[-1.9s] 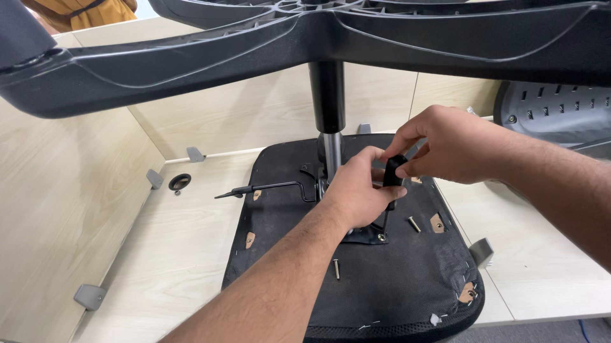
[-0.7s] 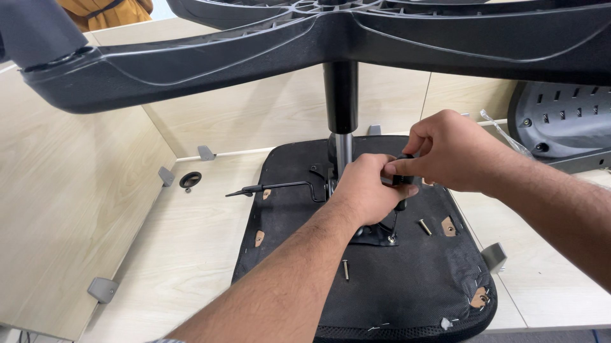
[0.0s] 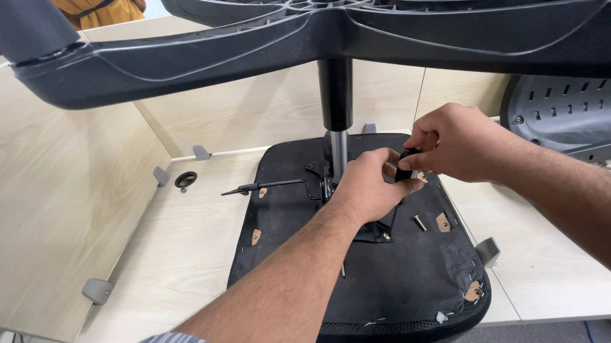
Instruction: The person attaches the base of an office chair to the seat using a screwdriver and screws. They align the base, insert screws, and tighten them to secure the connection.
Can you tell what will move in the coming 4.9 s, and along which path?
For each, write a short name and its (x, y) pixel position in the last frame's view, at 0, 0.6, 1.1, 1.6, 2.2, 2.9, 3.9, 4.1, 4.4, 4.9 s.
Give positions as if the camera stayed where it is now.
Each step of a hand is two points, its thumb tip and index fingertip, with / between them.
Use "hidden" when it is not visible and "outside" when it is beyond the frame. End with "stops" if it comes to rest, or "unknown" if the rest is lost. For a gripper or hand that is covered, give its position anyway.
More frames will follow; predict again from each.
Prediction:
left hand: (419, 185)/(401, 167) (416, 183)/(401, 166) (414, 182)/(401, 166) (414, 183)/(402, 164) (426, 181)/(410, 170) (407, 176)/(403, 149) (423, 188)/(403, 180) (423, 189)/(404, 179) (421, 189)/(403, 181) (418, 187)/(400, 183)
right hand: (400, 166)/(419, 157) (397, 164)/(416, 156) (397, 164)/(417, 157) (403, 165)/(422, 159) (399, 162)/(426, 161) (411, 168)/(409, 154) (392, 166)/(430, 167) (392, 166)/(430, 167) (392, 170)/(429, 166) (388, 170)/(431, 169)

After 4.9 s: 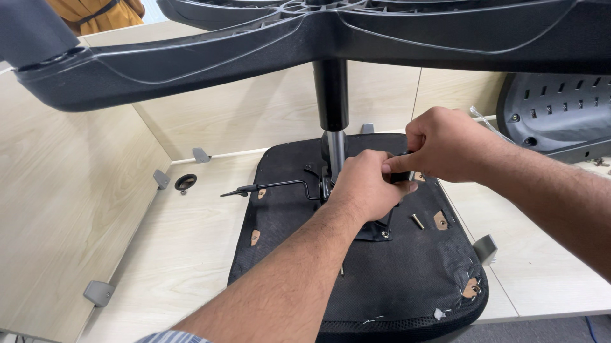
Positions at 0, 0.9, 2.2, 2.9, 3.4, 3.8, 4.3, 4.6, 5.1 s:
left hand: (414, 186)/(396, 182) (415, 183)/(404, 170) (409, 180)/(399, 169) (409, 192)/(393, 185) (405, 196)/(392, 180) (404, 198)/(394, 180) (405, 198)/(404, 175) stops
right hand: (384, 169)/(427, 168) (396, 170)/(408, 155) (394, 163)/(399, 149) (384, 171)/(415, 163) (396, 171)/(404, 154) (401, 166)/(407, 151) (400, 168)/(414, 156) stops

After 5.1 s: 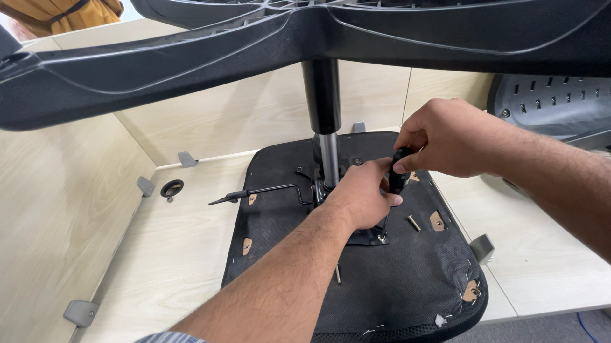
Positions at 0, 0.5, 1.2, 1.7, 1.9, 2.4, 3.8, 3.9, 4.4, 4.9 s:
left hand: (400, 199)/(398, 175) (399, 197)/(395, 178) (408, 199)/(395, 202) (405, 200)/(397, 203) (403, 201)/(395, 203) (397, 200)/(395, 202) (406, 194)/(398, 179) (406, 195)/(399, 182) (406, 197)/(397, 188) (405, 198)/(399, 188)
right hand: (397, 168)/(410, 156) (395, 166)/(404, 156) (394, 172)/(429, 179) (389, 181)/(391, 173) (390, 178)/(396, 172) (376, 168)/(393, 164) (394, 175)/(405, 171) (392, 174)/(415, 176) (393, 183)/(387, 166) (398, 170)/(409, 172)

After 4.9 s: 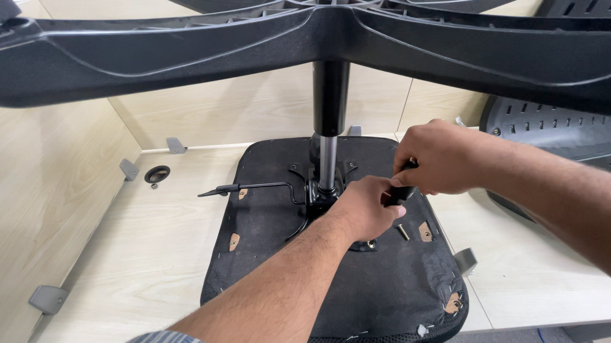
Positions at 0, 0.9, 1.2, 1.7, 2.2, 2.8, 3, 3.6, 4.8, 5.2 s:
left hand: (402, 209)/(395, 197) (401, 212)/(397, 207) (401, 216)/(395, 213) (403, 218)/(393, 217) (406, 211)/(395, 209) (397, 207)/(391, 211) (396, 209)/(389, 214) (398, 211)/(391, 211) (396, 204)/(387, 216) (399, 211)/(395, 216)
right hand: (399, 181)/(409, 184) (401, 182)/(406, 176) (382, 176)/(413, 187) (404, 190)/(392, 174) (390, 182)/(420, 188) (393, 183)/(394, 169) (377, 184)/(399, 175) (392, 187)/(392, 169) (384, 176)/(410, 168) (404, 185)/(395, 172)

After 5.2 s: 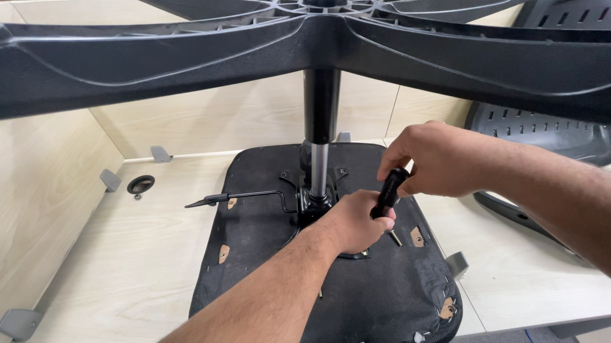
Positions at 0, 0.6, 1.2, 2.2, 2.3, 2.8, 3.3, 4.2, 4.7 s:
black-handled screwdriver: (384, 203) (380, 207) (377, 203) (378, 202) (381, 203) (371, 207) stops
left hand: (389, 222)/(386, 226) (392, 223)/(383, 232) (388, 218)/(376, 222) (386, 222)/(377, 213) (384, 223)/(379, 210) (383, 227)/(381, 218) (385, 226)/(373, 222) (361, 255)/(361, 256) (358, 252)/(357, 251)
right hand: (394, 196)/(384, 183) (373, 187)/(405, 195) (377, 201)/(380, 189) (383, 192)/(387, 175) (384, 190)/(399, 176) (363, 200)/(377, 175) (384, 203)/(374, 190) (366, 211)/(364, 195) (366, 203)/(363, 189)

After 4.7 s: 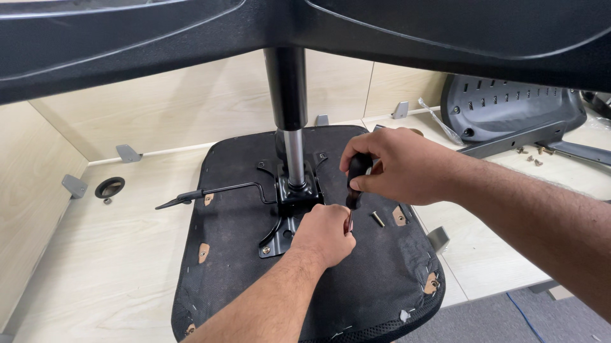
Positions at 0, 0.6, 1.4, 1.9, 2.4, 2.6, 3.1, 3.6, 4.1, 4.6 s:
black-handled screwdriver: (354, 192) (360, 191) (362, 191) (357, 191) (365, 190) (369, 194) (369, 195) (378, 195) (380, 195) (373, 194)
left hand: (345, 236)/(344, 234) (338, 238)/(347, 229) (349, 237)/(347, 236) (346, 238)/(345, 234) (337, 244)/(347, 232) (335, 250)/(347, 234) stops
right hand: (348, 186)/(344, 172) (353, 186)/(354, 173) (356, 179)/(365, 173) (347, 185)/(362, 182) (355, 177)/(379, 182) (378, 192)/(365, 178) (367, 192)/(385, 191) (389, 184)/(383, 183) (391, 189)/(378, 184) (383, 192)/(367, 183)

